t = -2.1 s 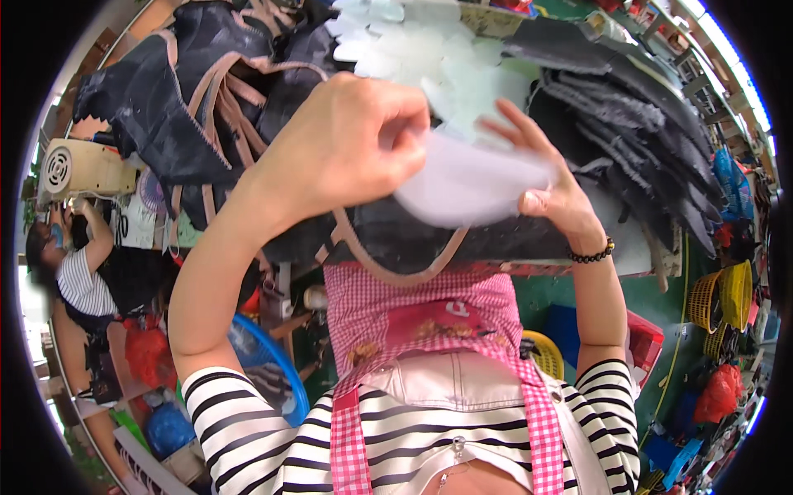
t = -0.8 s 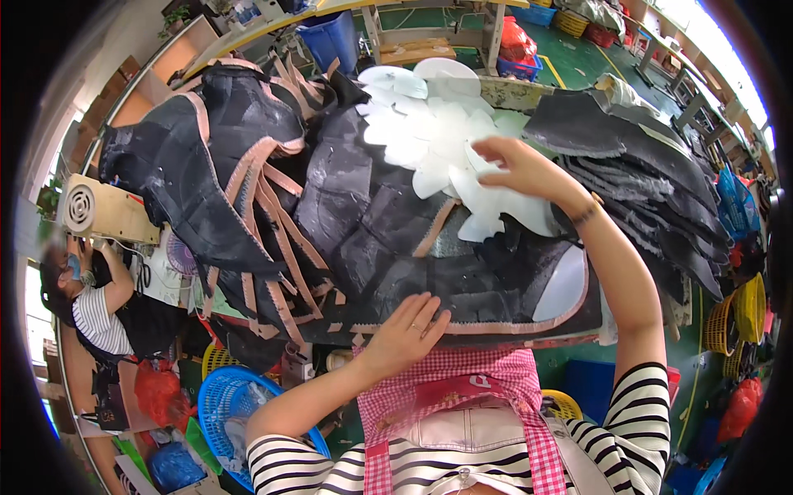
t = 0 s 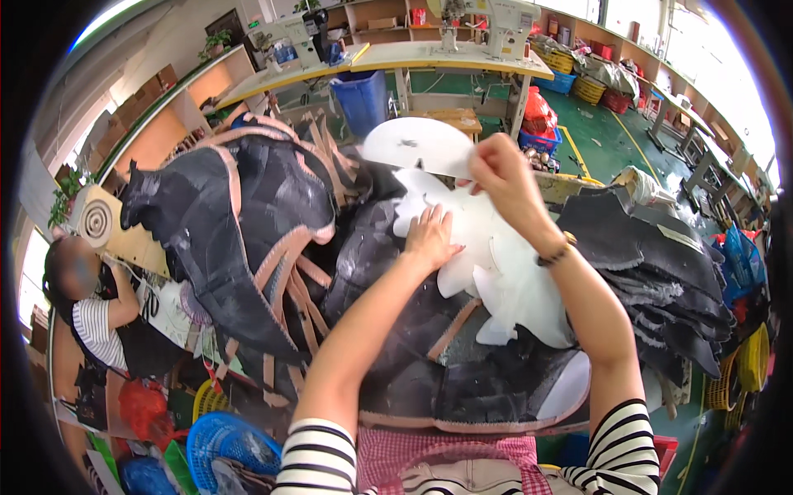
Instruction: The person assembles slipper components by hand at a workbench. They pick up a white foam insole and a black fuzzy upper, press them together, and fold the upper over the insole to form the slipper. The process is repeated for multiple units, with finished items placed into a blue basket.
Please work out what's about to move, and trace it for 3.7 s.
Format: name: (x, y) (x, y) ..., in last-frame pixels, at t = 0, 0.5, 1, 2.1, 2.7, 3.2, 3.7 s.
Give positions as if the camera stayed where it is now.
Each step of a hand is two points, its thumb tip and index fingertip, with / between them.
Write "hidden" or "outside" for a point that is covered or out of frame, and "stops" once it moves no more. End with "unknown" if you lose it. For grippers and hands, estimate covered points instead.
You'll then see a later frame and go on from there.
black leather upper with tan trim: (446, 390) (446, 390) (473, 381) (443, 434) (445, 399) (455, 415) (523, 398)
white notched heel stiffener: (419, 146) (447, 410) (439, 404) hidden (356, 456) hidden hidden
left hand: (465, 247)/(452, 213) (417, 380)/(406, 395) (433, 398)/(415, 398) (430, 450)/(436, 415) (445, 449)/(440, 439) (475, 448)/(478, 412) (549, 359)/(566, 324)
right hand: (471, 163)/(480, 161) (474, 414)/(468, 393) (450, 418)/(449, 403) (477, 447)/(495, 431) (596, 420)/(569, 414) (500, 463)/(498, 439) (549, 412)/(547, 390)

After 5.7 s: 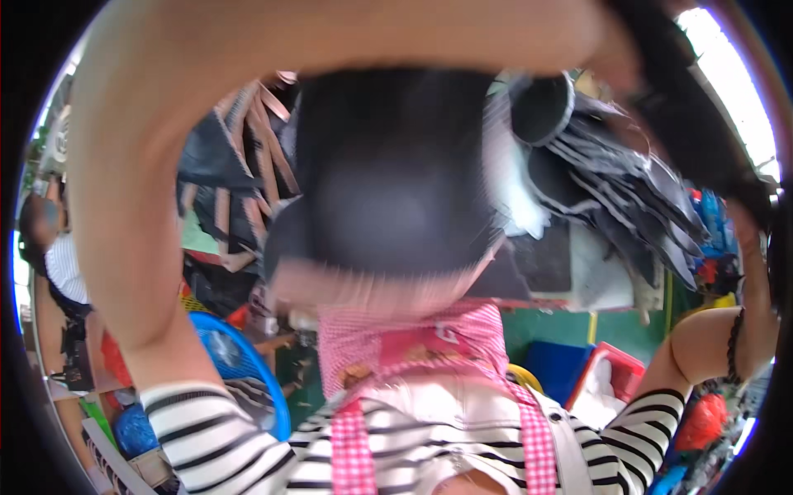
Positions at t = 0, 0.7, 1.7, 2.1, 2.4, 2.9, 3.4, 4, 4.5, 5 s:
black leather upper with tan trim: (390, 198) (388, 293) (385, 273) (368, 308) (377, 310) (393, 311) (431, 319) (434, 349) (433, 363) (438, 348)
black and grey fur lining: (688, 111) (446, 231) (431, 231) (434, 259) (454, 250) (452, 247) (429, 261) (426, 295) (456, 284) (457, 251)
left hand: (543, 198)/(555, 136) (412, 258)/(390, 258) (405, 247)/(387, 245) (401, 271)/(407, 234) (430, 282)/(407, 254) (426, 274)/(410, 243) (403, 294)/(395, 268) (402, 323)/(414, 277) (427, 327)/(422, 305) (411, 288)/(406, 277)
right hand: (704, 223)/(707, 190) (487, 256)/(488, 246) (472, 252)/(473, 219) (483, 282)/(480, 256) (514, 280)/(513, 257) (511, 264)/(503, 254) (466, 287)/(462, 261) (459, 332)/(463, 302) (490, 348)/(505, 305) (488, 334)/(497, 280)

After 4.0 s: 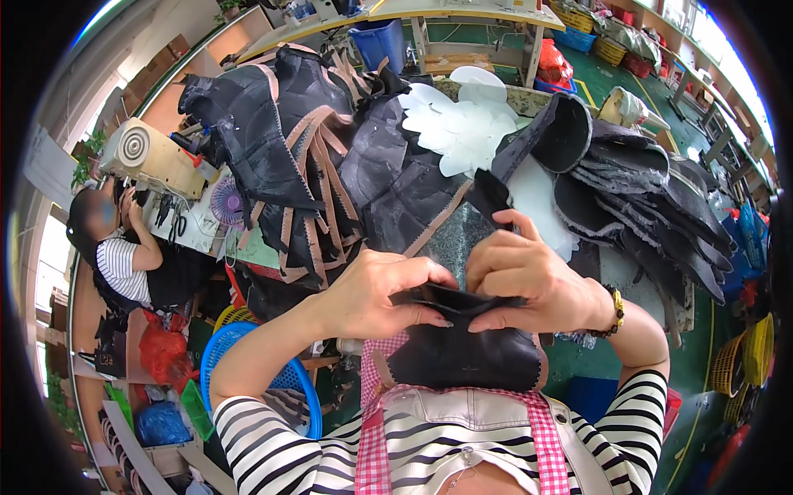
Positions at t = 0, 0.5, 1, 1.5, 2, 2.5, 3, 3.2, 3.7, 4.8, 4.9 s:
black leather upper with tan trim: (461, 344) (455, 345) (461, 333) (470, 348) (480, 359) (479, 360) (489, 266) (493, 292) (479, 297) (438, 289) (442, 288)
black and grey fur lining: (458, 299) (479, 287) (484, 260) (485, 289) (477, 306) (465, 319) (487, 194) (499, 245) stops
left hand: (436, 321)/(448, 281) (452, 313)/(447, 287) (442, 281)/(437, 269) (439, 301)/(430, 285) (452, 333)/(453, 292) (439, 334)/(438, 318) (450, 289)/(456, 277) (452, 312)/(458, 300) (450, 311)/(456, 298) (418, 271)/(429, 257) (418, 268)/(429, 258)
right hand: (484, 331)/(488, 303) (506, 338)/(520, 301) (504, 324)/(514, 281) (485, 321)/(522, 293) (479, 324)/(537, 301) (486, 344)/(497, 322) (529, 263)/(522, 247) (505, 303)/(488, 279) (500, 309)/(485, 291) (462, 289)/(468, 282) (467, 291)/(473, 283)

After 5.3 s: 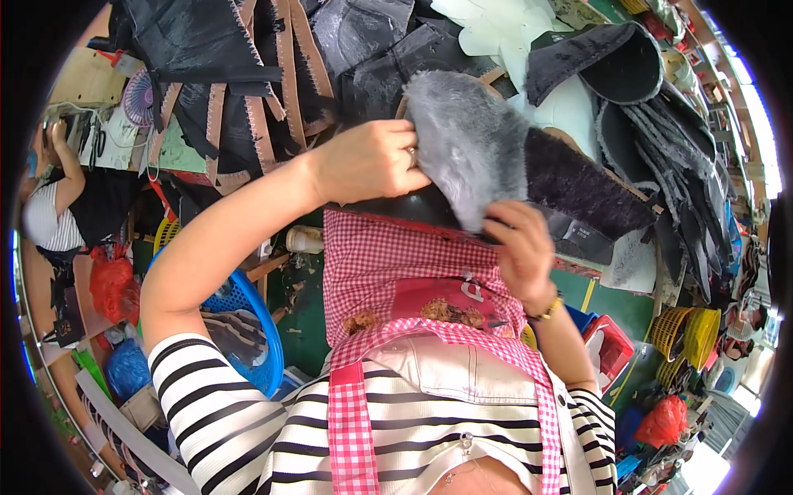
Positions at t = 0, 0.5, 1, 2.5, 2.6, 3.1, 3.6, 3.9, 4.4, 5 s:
black leather upper with tan trim: (428, 204) (479, 245) (522, 235) (473, 111) (485, 125) (463, 161) (498, 170) (487, 180) (517, 177) (537, 185)
black and grey fur lining: (523, 163) (516, 181) (513, 180) (502, 200) (502, 197) (488, 223) (493, 226) (480, 236) (493, 234) (484, 237)
left hand: (402, 182)/(416, 176) (421, 203)/(390, 197) (419, 175)/(392, 169) (458, 140)/(446, 97) (457, 156)/(450, 129) (391, 205)/(395, 191) (448, 195)/(435, 183) (441, 208)/(444, 196) (486, 203)/(459, 190) (526, 202)/(506, 191)
right hand: (503, 238)/(495, 220) (492, 261)/(471, 235) (475, 269)/(454, 230) (508, 186)/(511, 155) (510, 180)/(516, 158) (477, 204)/(488, 180) (514, 208)/(521, 190) (498, 205)/(526, 185) (535, 210)/(556, 195) (544, 214)/(557, 201)

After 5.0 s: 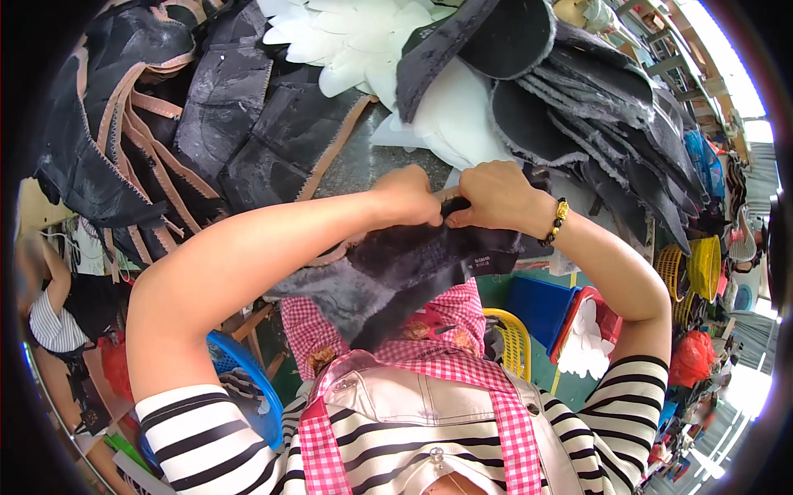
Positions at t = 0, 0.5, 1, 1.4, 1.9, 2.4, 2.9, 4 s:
black leather upper with tan trim: (446, 198) (463, 192) (451, 192) (391, 192) (335, 195) (332, 200) (269, 147) (283, 196)
black and grey fur lining: (403, 266) (412, 253) (405, 252) (422, 238) (372, 151) (384, 153) (381, 186) (377, 237)
left hand: (437, 221)/(416, 213) (434, 212)/(420, 211) (431, 227)/(413, 216) (406, 251)/(411, 217) (309, 122)/(310, 114) (321, 102)/(327, 86) (341, 181)/(326, 109) (340, 251)/(331, 203)
right hand: (460, 226)/(473, 207) (514, 192)/(528, 189) (506, 214)/(526, 174) (473, 150)/(480, 156) (383, 276)/(379, 215) (465, 197)/(514, 93) (398, 86)/outside (263, 150)/(287, 66)

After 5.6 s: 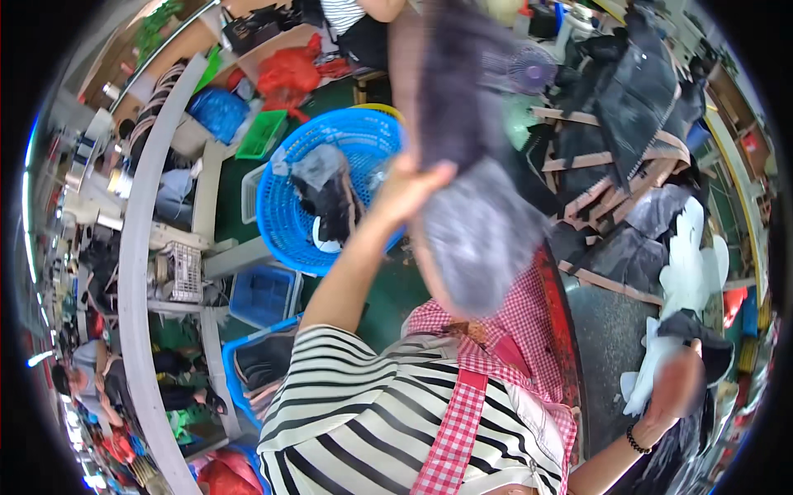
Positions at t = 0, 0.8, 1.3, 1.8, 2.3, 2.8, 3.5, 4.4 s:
black leather upper with tan trim: (415, 136) (388, 214) stops
black and grey fur lining: (468, 167) (388, 206) stops
black leather upper with tan trim: (632, 247) (632, 247) (626, 236) (630, 230) (642, 235) (710, 288) (626, 268) (626, 268)
white half-moon toe stiffener: hidden hidden (641, 391) (641, 391) (641, 391) (641, 391) (643, 404) (619, 335)
left hand: (455, 176)/(445, 149) (475, 187)/(476, 173) (644, 251)/(644, 237) (644, 231)/(646, 221) (671, 239)/(684, 237) (736, 214)/(750, 221) (629, 384)/(631, 382) (596, 302)/(588, 301)
right hand: (690, 374)/(693, 340) (634, 332)/(633, 323) (651, 316)/(667, 298) (657, 311)/(671, 306) (678, 310)/(686, 304) (670, 310)/(679, 300) (647, 398)/(655, 388) (620, 352)/(615, 358)

